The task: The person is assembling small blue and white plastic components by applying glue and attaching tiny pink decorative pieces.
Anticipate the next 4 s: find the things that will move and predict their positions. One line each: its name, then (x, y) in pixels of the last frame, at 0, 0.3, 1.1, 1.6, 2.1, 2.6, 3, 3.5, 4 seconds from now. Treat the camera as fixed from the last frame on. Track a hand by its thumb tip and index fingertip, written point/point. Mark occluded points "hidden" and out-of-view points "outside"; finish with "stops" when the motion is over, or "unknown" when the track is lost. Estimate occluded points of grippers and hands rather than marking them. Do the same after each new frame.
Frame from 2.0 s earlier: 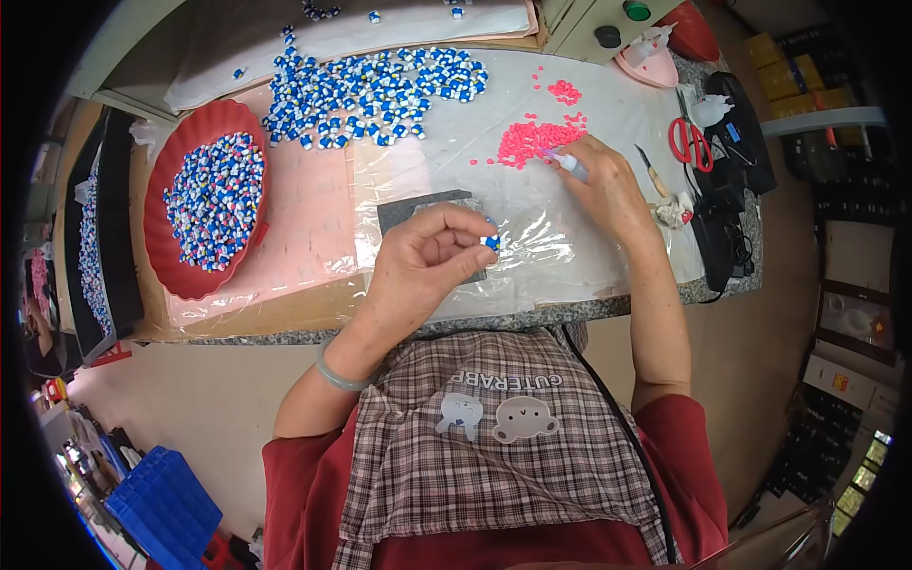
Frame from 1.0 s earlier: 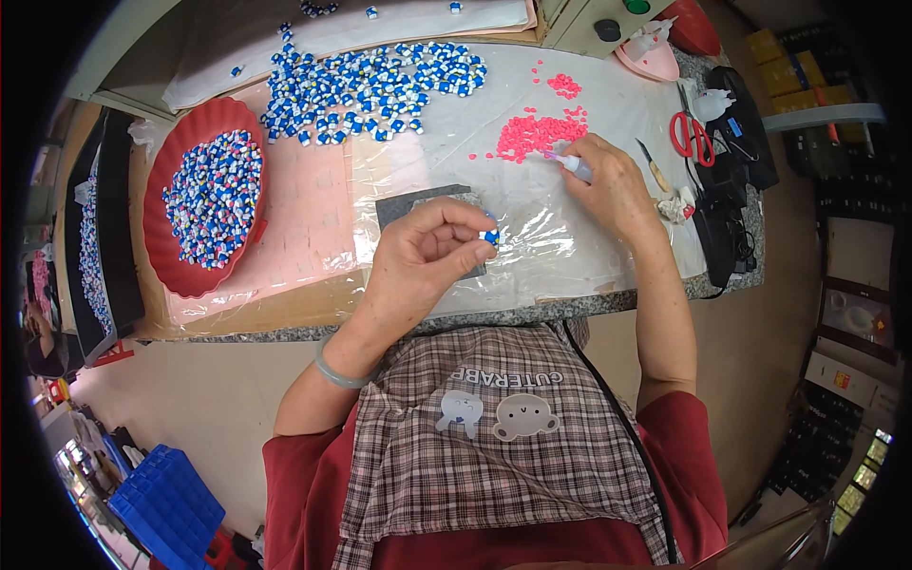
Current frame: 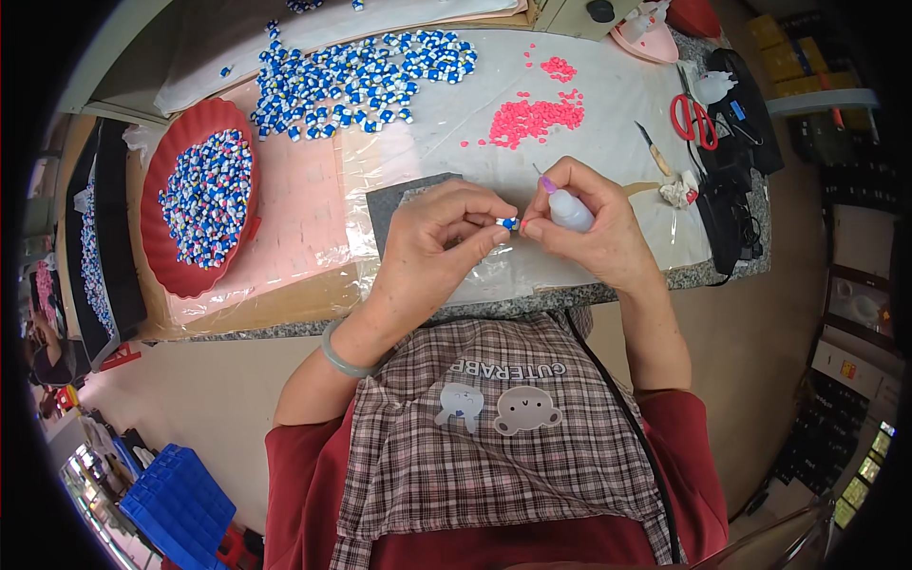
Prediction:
glue bottle with purple needle tip: (569, 209) (558, 214) (559, 202) (581, 205) (583, 203) (606, 194) (607, 219) (602, 222) (590, 230)
blue and white plastic component: (507, 224) (508, 229) (243, 172) hidden hidden hidden hidden hidden hidden
blue and white plastic component: hidden hidden hidden hidden (395, 142) (483, 213) (493, 218) (495, 220) hidden
tiny pink decorative piece: (523, 224) (516, 229) (249, 170) hidden hidden hidden hidden hidden hidden
left hand: (503, 232)/(507, 212) (503, 235)/(509, 214) (254, 181)/(252, 168) (362, 135)/(373, 123) (401, 153)/(400, 137) (479, 226)/(486, 195) (488, 230)/(490, 205) (490, 231)/(493, 206) unknown
right hand: (529, 227)/(543, 204) (523, 230)/(534, 208) (519, 219)/(531, 196) (545, 213)/(557, 190) (579, 202)/(579, 173) (593, 199)/(608, 146) (613, 221)/(625, 153) (588, 226)/(613, 166) (568, 235)/(596, 169)

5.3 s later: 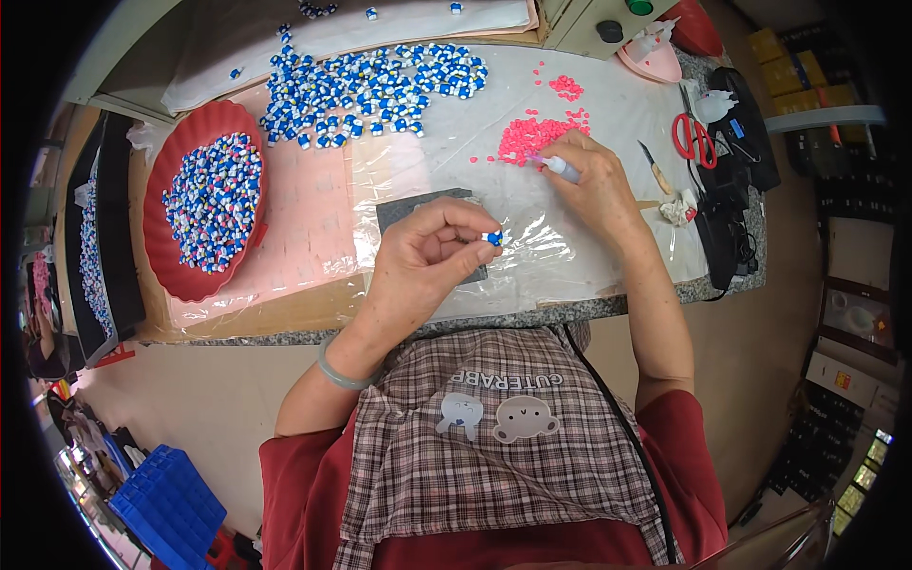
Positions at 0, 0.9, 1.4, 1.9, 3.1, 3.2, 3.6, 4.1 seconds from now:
glue bottle with purple needle tip: (561, 168) (586, 181) (580, 223) (570, 224) (591, 214) (590, 215) (594, 215) (598, 208)
blue and white plastic component: (492, 238) (485, 228) (522, 232) (524, 234) hidden hidden hidden hidden
tiny pink decorative piece: hidden (550, 193) (534, 232) hidden hidden hidden hidden hidden
left hand: (490, 248)/(493, 225) (484, 240)/(484, 216) (517, 241)/(522, 220) (517, 243)/(523, 222) (316, 162)/(328, 142) (371, 147)/(388, 132) (414, 132)/(427, 120) (450, 192)/(468, 176)
right hand: (553, 169)/(552, 152) (555, 191)/(561, 186) (544, 238)/(552, 226) (537, 239)/(547, 225) (555, 219)/(560, 208) (553, 220)/(560, 210) (560, 222)/(567, 206) (600, 207)/(598, 182)

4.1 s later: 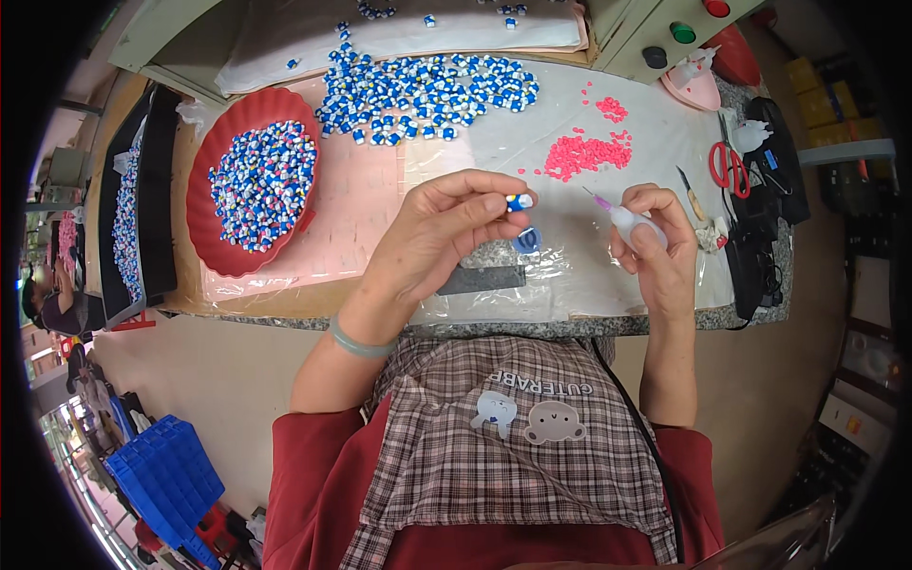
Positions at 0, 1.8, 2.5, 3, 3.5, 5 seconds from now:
glue bottle with purple needle tip: (634, 227) (642, 267) (663, 207) (615, 178) (599, 176) (628, 217)
blue and white plastic component: (519, 202) (551, 247) (541, 240) (538, 242) (537, 244) (526, 223)
left hand: (500, 198)/(517, 185) (545, 259)/(551, 237) (538, 252)/(542, 229) (534, 251)/(538, 229) (533, 255)/(537, 233) (522, 233)/(522, 207)
right hand: (636, 226)/(637, 202) (619, 274)/(659, 218) (645, 211)/(657, 192) (605, 175)/(611, 164) (598, 175)/(603, 161) (594, 224)/(597, 221)

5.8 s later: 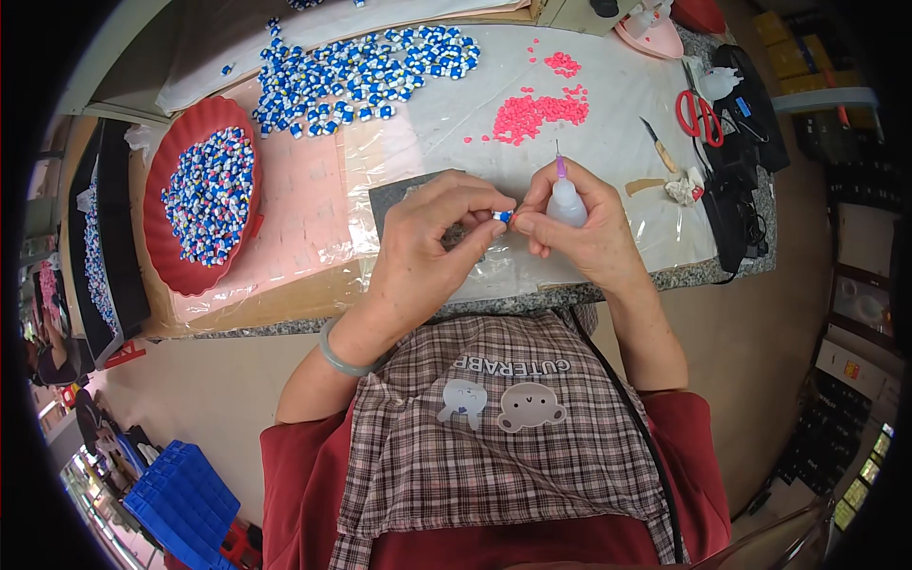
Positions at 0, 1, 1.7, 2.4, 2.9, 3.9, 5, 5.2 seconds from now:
glue bottle with purple needle tip: (566, 204) (594, 189) (600, 192) (611, 187) (609, 212) (593, 231) (594, 123) (604, 130)
left hand: (497, 225)/(503, 204) (205, 181)/(201, 159) (386, 119)/(396, 111) (479, 230)/(485, 202) (488, 235)/(490, 207) (490, 233)/(493, 206) (477, 229)/(482, 204) (477, 228)/(480, 202)
right hand: (520, 218)/(532, 201) (555, 190)/(562, 180) (580, 191)/(578, 169) (604, 189)/(613, 151) (611, 214)/(623, 154) (565, 236)/(600, 178) (595, 127)/(590, 106) (592, 132)/(584, 115)

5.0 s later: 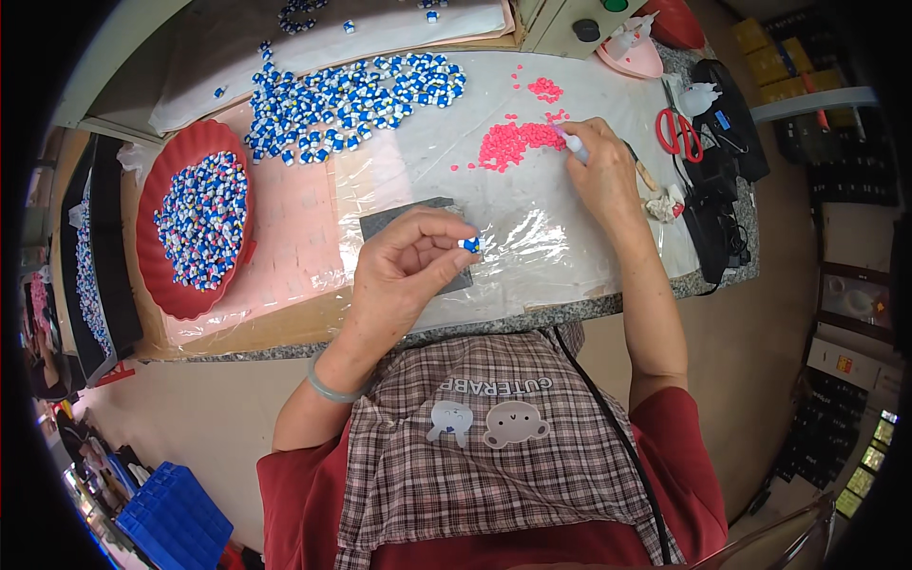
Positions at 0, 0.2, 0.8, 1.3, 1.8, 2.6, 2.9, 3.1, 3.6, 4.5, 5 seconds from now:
glue bottle with purple needle tip: (576, 147) (585, 154) (553, 197) (546, 190) (552, 194) (567, 196) (572, 214) (563, 230) (544, 240) (543, 231) (580, 213)
blue and white plastic component: (469, 244) (469, 244) (449, 233) (428, 222) (417, 217) (426, 218) (480, 239) (489, 244) (493, 256) (488, 250) hidden
tiny pink decorative piece: hidden hidden hidden hidden hidden hidden (534, 227) (516, 247) (500, 256) (497, 252) hidden
left hand: (465, 256)/(470, 232) (465, 255)/(468, 230) (446, 244)/(445, 217) (422, 233)/(421, 204) (411, 229)/(410, 203) (421, 233)/(420, 205) (475, 248)/(480, 223) (483, 253)/(492, 229) (487, 261)/(493, 246) (481, 259)/(487, 238) (239, 211)/(234, 203)
right hand: (577, 151)/(572, 130) (574, 155)/(567, 139) (537, 196)/(537, 182) (537, 189)/(536, 175) (540, 195)/(541, 180) (534, 208)/(541, 202) (534, 228)/(546, 215) (522, 246)/(538, 224) (506, 256)/(516, 229) (501, 250)/(517, 220) (546, 217)/(548, 210)

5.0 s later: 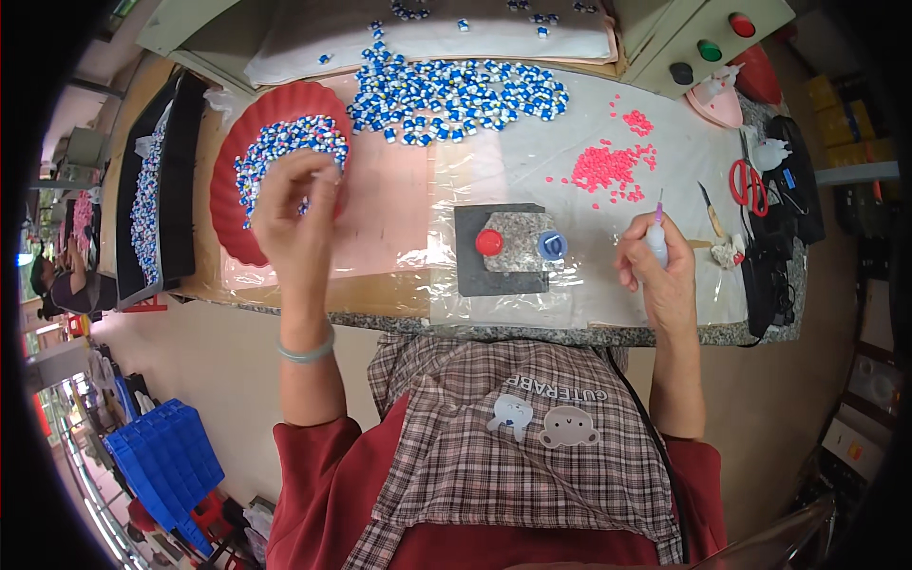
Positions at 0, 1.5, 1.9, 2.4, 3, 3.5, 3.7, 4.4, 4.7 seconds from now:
glue bottle with purple needle tip: (656, 242) (669, 249) (669, 266) (662, 269) (660, 272) (658, 227) (618, 216) (645, 217) (627, 223)
blue and white plastic component: hidden (564, 252) (567, 253) (567, 255) (566, 254) (546, 241) (543, 242) (541, 243) (532, 237)
left hand: (338, 173)/(335, 164) (557, 260)/(562, 234) (557, 263)/(563, 239) (558, 263)/(564, 240) (558, 262)/(563, 240) (537, 251)/(543, 227) (534, 251)/(540, 228) (533, 251)/(539, 229) (524, 245)/(530, 223)
right hand: (626, 240)/(628, 234) (657, 254)/(679, 208) (671, 268)/(687, 218) (661, 271)/(681, 223) (642, 273)/(673, 230) (625, 226)/(636, 204) (610, 218)/(611, 197) (630, 216)/(631, 201) (620, 221)/(623, 210)

